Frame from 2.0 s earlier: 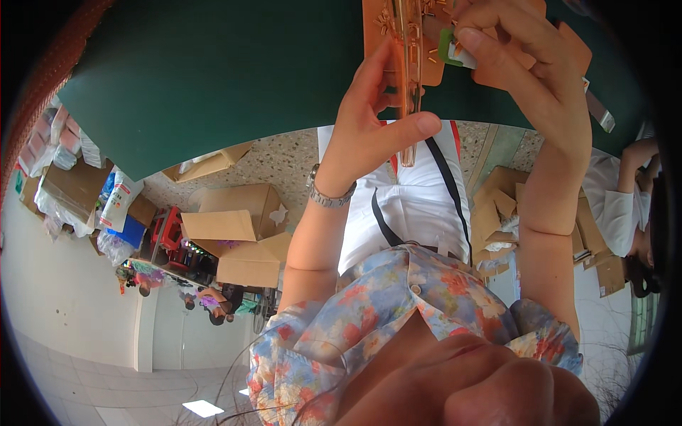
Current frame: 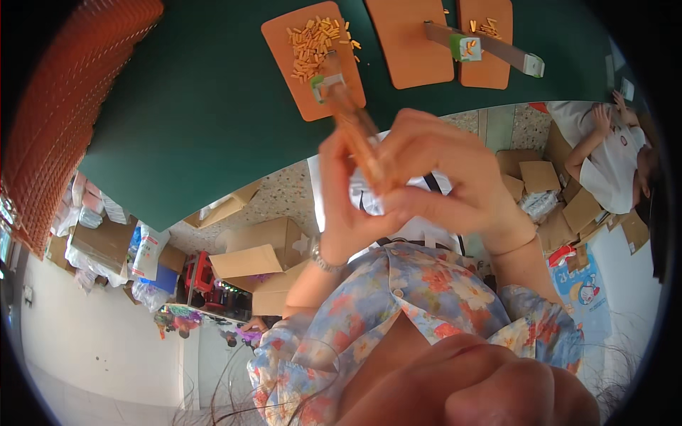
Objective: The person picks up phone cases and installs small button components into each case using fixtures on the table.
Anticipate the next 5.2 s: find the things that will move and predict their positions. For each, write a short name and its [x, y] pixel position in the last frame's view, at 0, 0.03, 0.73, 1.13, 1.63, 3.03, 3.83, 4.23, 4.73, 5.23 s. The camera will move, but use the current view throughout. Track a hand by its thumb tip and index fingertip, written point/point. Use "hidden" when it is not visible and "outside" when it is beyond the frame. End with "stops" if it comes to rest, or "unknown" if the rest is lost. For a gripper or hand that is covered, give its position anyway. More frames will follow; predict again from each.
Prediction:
clear phone case with orange insert: [357, 133] [374, 130] [411, 91] [418, 92] [440, 78] [417, 79] [468, 140] [465, 126] [446, 123] [446, 128]
left hand: [415, 212]/[344, 122] [419, 206]/[356, 120] [447, 125]/[399, 78] [444, 122]/[411, 81] [463, 105]/[431, 63] [456, 112]/[410, 62] [481, 177]/[450, 116] [486, 158]/[443, 108] [469, 154]/[431, 111] [463, 150]/[430, 110]
right hand: [394, 204]/[391, 187] [403, 191]/[400, 172] [458, 47]/[455, 33] [462, 55]/[466, 53] [467, 28]/[482, 32] [473, 46]/[479, 35] [507, 80]/[488, 67] [474, 18]/[470, 11] [533, 28]/[518, 18] outside

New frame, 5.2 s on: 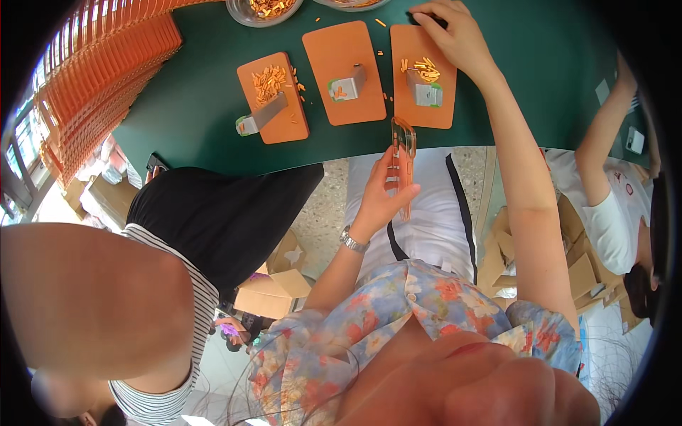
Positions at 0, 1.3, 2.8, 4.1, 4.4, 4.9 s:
clear phone case with orange insert: [403, 165] [402, 165] [401, 166] [409, 168] [420, 169] [443, 117]
left hand: [415, 189]/[393, 147] [413, 189]/[391, 148] [410, 192]/[392, 148] [416, 194]/[399, 149] [428, 193]/[411, 144] [450, 134]/[446, 115]
right hand: [419, 17]/[422, 13] [423, 13]/[422, 11] [451, 113]/[445, 103] [447, 107]/[441, 85] [459, 108]/[452, 80] [442, 58]/[428, 46]

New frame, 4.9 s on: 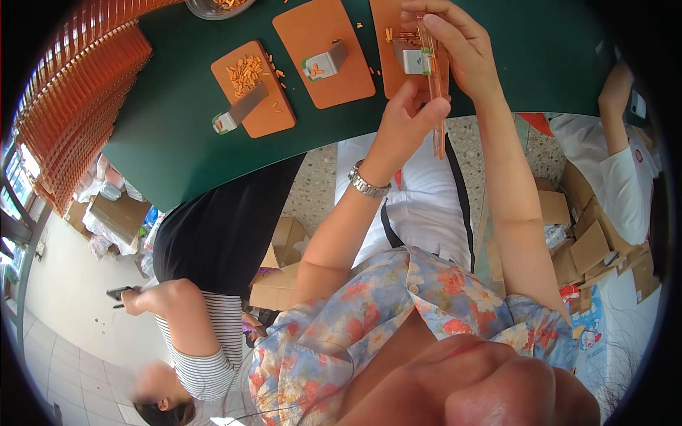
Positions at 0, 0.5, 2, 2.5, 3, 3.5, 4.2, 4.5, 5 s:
clear phone case with orange insert: [435, 85] [431, 82] [386, 273] [289, 315] [214, 313] [178, 158] [164, 236] stops
left hand: [445, 102]/[439, 84] [445, 117]/[433, 90] [400, 183]/[416, 175] [260, 221]/[285, 206] [227, 233]/[186, 178] [227, 132]/[191, 119] [135, 152]/[115, 151] unknown
right hand: [424, 22]/[407, 11] [418, 20]/[408, 18] [411, 108]/[409, 92] [272, 171]/[277, 142] [153, 169]/[216, 175] [335, 106]/[334, 130] [471, 96]/[458, 109] [421, 67]/[414, 78] [356, 64]/[356, 51]

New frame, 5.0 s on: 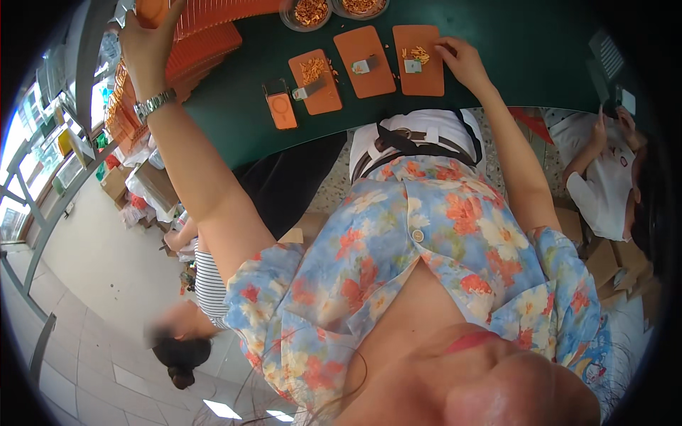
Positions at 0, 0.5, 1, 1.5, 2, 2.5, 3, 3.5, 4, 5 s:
clear phone case with orange insert: [152, 11] [231, 98] [293, 117] [321, 118] [366, 100] [359, 100] [371, 103] [374, 99] [385, 103] [381, 115]
small orange button piece: hidden hidden hidden hidden [522, 61] [531, 127] [516, 95] hidden hidden hidden
left hand: [172, 6]/[138, 15] [271, 115]/[207, 101] [322, 137]/[270, 117] [349, 139]/[298, 116] [380, 127]/[347, 93] [387, 125]/[349, 95] [393, 128]/[354, 99] [393, 124]/[360, 95] [399, 125]/[374, 92] [394, 136]/[380, 99]
right hand: [436, 47]/[435, 42] [433, 41]/[434, 36] [439, 31]/[440, 24] [448, 18]/[451, 13] [531, 63]/[520, 48] [544, 114]/[550, 125] [527, 90]/[516, 86] [455, 31]/[453, 31] [450, 31]/[446, 29] [447, 29]/[445, 26]

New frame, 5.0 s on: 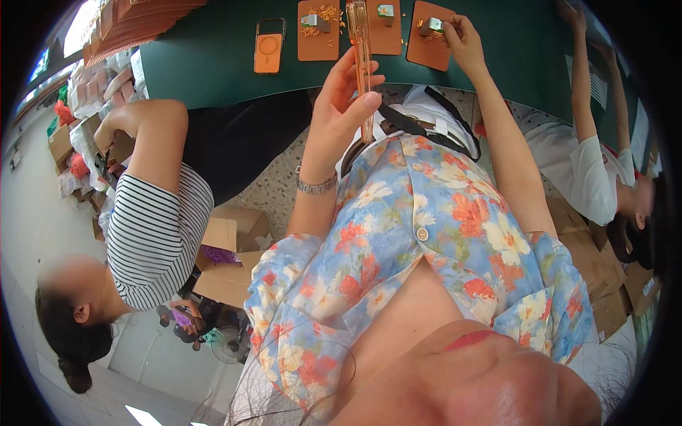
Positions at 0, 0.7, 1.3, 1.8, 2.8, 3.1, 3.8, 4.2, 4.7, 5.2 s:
clear phone case with orange insert: [361, 69] [361, 68] [445, 106] [434, 64] [427, 64] [457, 75] [342, 72] [350, 85] [353, 62] [361, 55]
left hand: [373, 92]/[363, 56] [370, 89]/[364, 56] [452, 108]/[445, 93] [444, 83]/[439, 82] [441, 90]/[431, 79] [452, 89]/[452, 88] [366, 101]/[326, 66] [369, 100]/[343, 79] [371, 74]/[351, 56] [375, 66]/[362, 51]
right hand: [445, 24]/[443, 22] [442, 23]/[439, 21] [485, 54]/[466, 66] [429, 6]/[424, 18] [434, 26]/[428, 29] [460, 44]/[456, 52] [352, 37]/[363, 52] [375, 42]/[376, 45] [384, 17]/[390, 18] [375, 23]/[380, 24]

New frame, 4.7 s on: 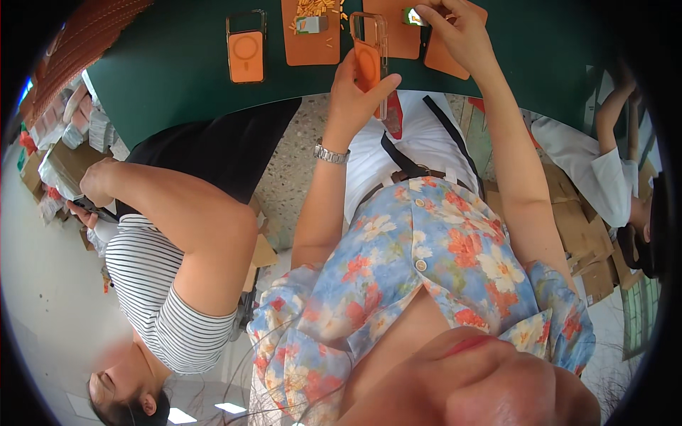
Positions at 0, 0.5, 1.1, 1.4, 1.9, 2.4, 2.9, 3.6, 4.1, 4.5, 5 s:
clear phone case with orange insert: [370, 62] [379, 53] [395, 49] [399, 51] [393, 37] [385, 33] [327, 64] [363, 59] [374, 60] [385, 53] [396, 49]
left hand: [396, 81]/[364, 51] [401, 71]/[378, 46] [417, 61]/[400, 51] [420, 63]/[405, 54] [411, 47]/[402, 42] [400, 57]/[378, 31] [340, 69]/[328, 54] [373, 70]/[366, 53] [388, 72]/[380, 53] [401, 62]/[386, 40] [417, 62]/[388, 27]
right hand: [421, 11]/[426, 12] [409, 18]/[414, 19] [407, 5]/[412, 12] [405, 9]/[415, 12] outside outside outside [409, 1]/[400, 6] [413, 6]/[417, 15] [409, 4]/[418, 5] [417, 3]/[421, 7]

